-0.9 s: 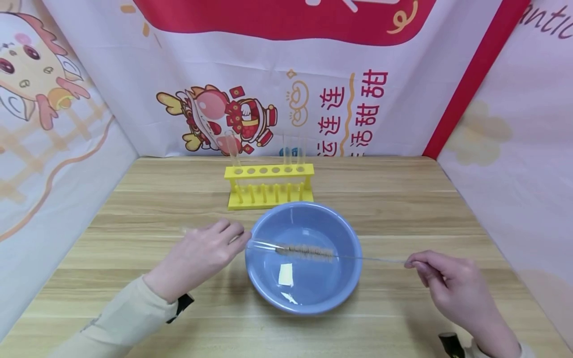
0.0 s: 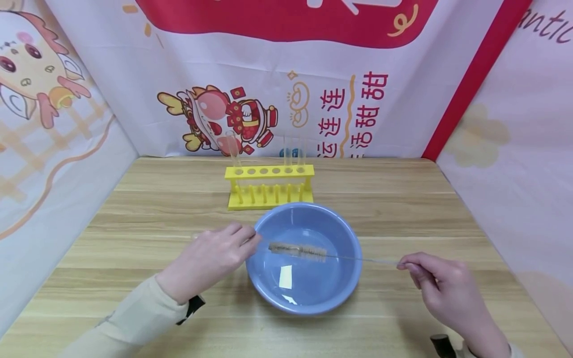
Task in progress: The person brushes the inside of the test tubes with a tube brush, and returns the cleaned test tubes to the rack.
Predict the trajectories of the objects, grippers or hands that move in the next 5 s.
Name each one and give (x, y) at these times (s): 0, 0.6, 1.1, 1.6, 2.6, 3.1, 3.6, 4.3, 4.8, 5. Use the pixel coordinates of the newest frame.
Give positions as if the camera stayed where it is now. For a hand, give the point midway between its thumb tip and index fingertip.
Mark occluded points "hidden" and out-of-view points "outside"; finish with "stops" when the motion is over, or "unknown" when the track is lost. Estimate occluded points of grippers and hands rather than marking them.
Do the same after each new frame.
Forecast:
wire-handled tube brush: (327, 256) (321, 254) (313, 254) (299, 256) (287, 254) (289, 252) (290, 249) (297, 247) (303, 250) (305, 251)
clear glass test tube: (245, 242) (253, 242) (261, 244) (273, 250) (281, 252) (281, 250) (273, 247) (264, 243) (258, 241) (255, 241)
left hand: (250, 243) (257, 244) (266, 246) (279, 249) (290, 255) (284, 255) (274, 250) (263, 248) (257, 245) (255, 244)
right hand: (399, 266) (391, 264) (379, 263) (363, 264) (357, 251) (360, 251) (353, 253) (362, 256) (372, 260) (376, 262)

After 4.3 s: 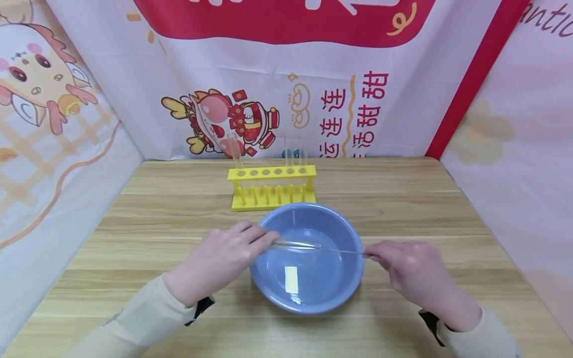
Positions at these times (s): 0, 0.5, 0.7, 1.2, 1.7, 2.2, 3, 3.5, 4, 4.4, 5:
wire-handled tube brush: (297, 247) (303, 249) (305, 250) (309, 250) (311, 251) (308, 247) (306, 261) (296, 259) (286, 258) stops
clear glass test tube: (265, 243) (259, 241) (256, 241) (252, 241) (250, 240) (247, 238) (254, 247) (263, 249) (276, 253) stops
left hand: (265, 247) (258, 245) (257, 244) (252, 243) (251, 241) (246, 240) (259, 247) (268, 246) (281, 247) (280, 248) (275, 253)
right hand: (362, 255) (372, 258) (376, 261) (383, 264) (388, 266) (394, 259) (395, 265) (378, 267) (367, 269) (362, 260) (356, 256)

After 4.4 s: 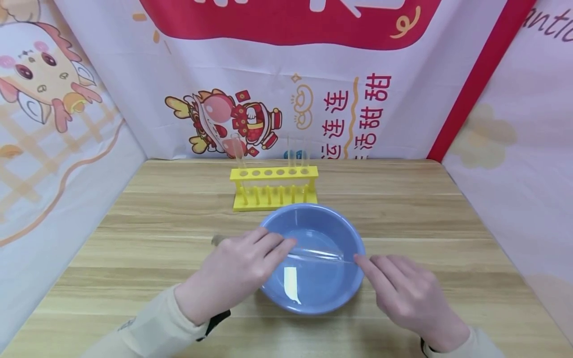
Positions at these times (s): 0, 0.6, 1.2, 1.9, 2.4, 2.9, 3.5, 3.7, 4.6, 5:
wire-handled tube brush: (288, 253) (289, 253) (296, 249) (301, 248) (308, 250) (312, 252) (315, 255) (316, 255) (314, 258) (313, 259)
clear glass test tube: (278, 251) (277, 251) (264, 246) (255, 241) (249, 239) (245, 239) (243, 239) (243, 239) (244, 246) (248, 245)
left hand: (283, 248) (277, 253) (267, 249) (258, 241) (253, 240) (251, 239) (248, 242) (248, 242) (251, 243) (255, 244)
right hand: (365, 260) (358, 256) (369, 253) (386, 259) (393, 266) (396, 268) (404, 272) (405, 272) unknown

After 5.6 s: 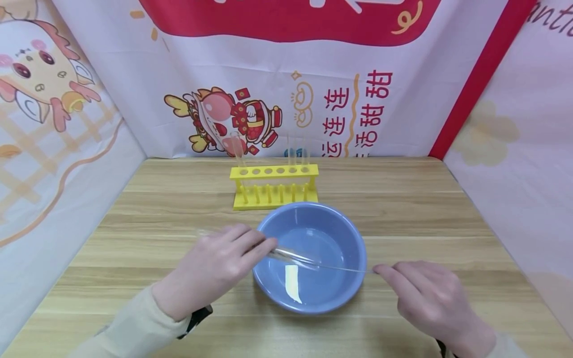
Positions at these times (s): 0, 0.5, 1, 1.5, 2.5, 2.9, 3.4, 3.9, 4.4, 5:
wire-handled tube brush: (301, 261) (291, 257) (287, 253) (285, 249) (294, 247) (296, 248) (301, 248) (307, 250) stops
clear glass test tube: (259, 249) (272, 250) (278, 249) (277, 247) (263, 244) (259, 243) (252, 240) (248, 239) (246, 240) (244, 238)
left hand: (264, 249) (276, 247) (283, 247) (280, 248) (265, 246) (260, 245) (255, 241) (252, 238) stops
right hand: (388, 269) (374, 272) (367, 268) (356, 251) (367, 251) (374, 256) (380, 260) (391, 266) (398, 268) (398, 266)

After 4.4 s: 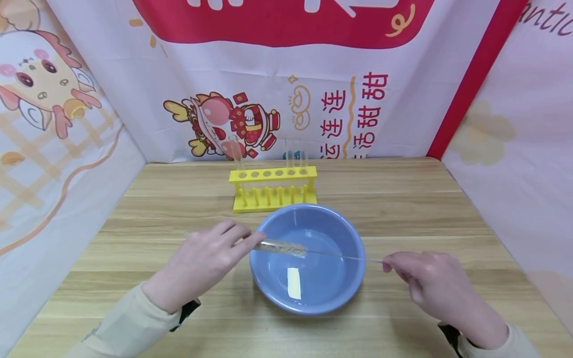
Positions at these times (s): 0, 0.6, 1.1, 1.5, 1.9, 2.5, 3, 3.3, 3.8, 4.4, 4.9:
wire-handled tube brush: (309, 252) (309, 250) (311, 250) (316, 249) (322, 247) (327, 246) (347, 246) (354, 243) (359, 238) (359, 244) (356, 250)
clear glass test tube: (245, 242) (243, 240) (239, 239) (234, 236) (226, 232) (226, 231) (217, 227) (231, 235) (239, 236) (224, 183) (244, 139)
left hand: (250, 239) (247, 240) (245, 240) (241, 238) (235, 233) (234, 232) (222, 229) (236, 233) (239, 234) (239, 190) (252, 147)
right hand: (396, 267) (396, 266) (398, 265) (397, 261) (398, 260) (402, 259) (423, 257) (429, 260) (440, 262) (443, 268) (439, 270)

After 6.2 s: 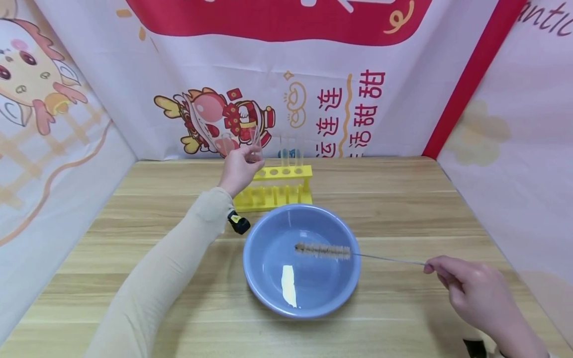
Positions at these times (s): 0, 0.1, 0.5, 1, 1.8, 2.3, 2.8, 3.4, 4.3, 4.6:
wire-handled tube brush: (349, 254) (349, 254) (348, 254) (348, 255) (351, 256) (349, 255) (342, 247) (324, 239) (324, 232) (329, 230)
clear glass test tube: (286, 165) (286, 165) (286, 165) (286, 165) (286, 165) (286, 163) (278, 136) (245, 176) (210, 239) (215, 241)
left hand: (260, 156) (260, 157) (260, 156) (254, 150) (284, 157) (287, 159) (288, 137) (257, 179) (216, 235) (220, 237)
right hand: (431, 270) (430, 271) (429, 270) (428, 271) (433, 273) (429, 271) (415, 262) (389, 249) (390, 242) (402, 242)

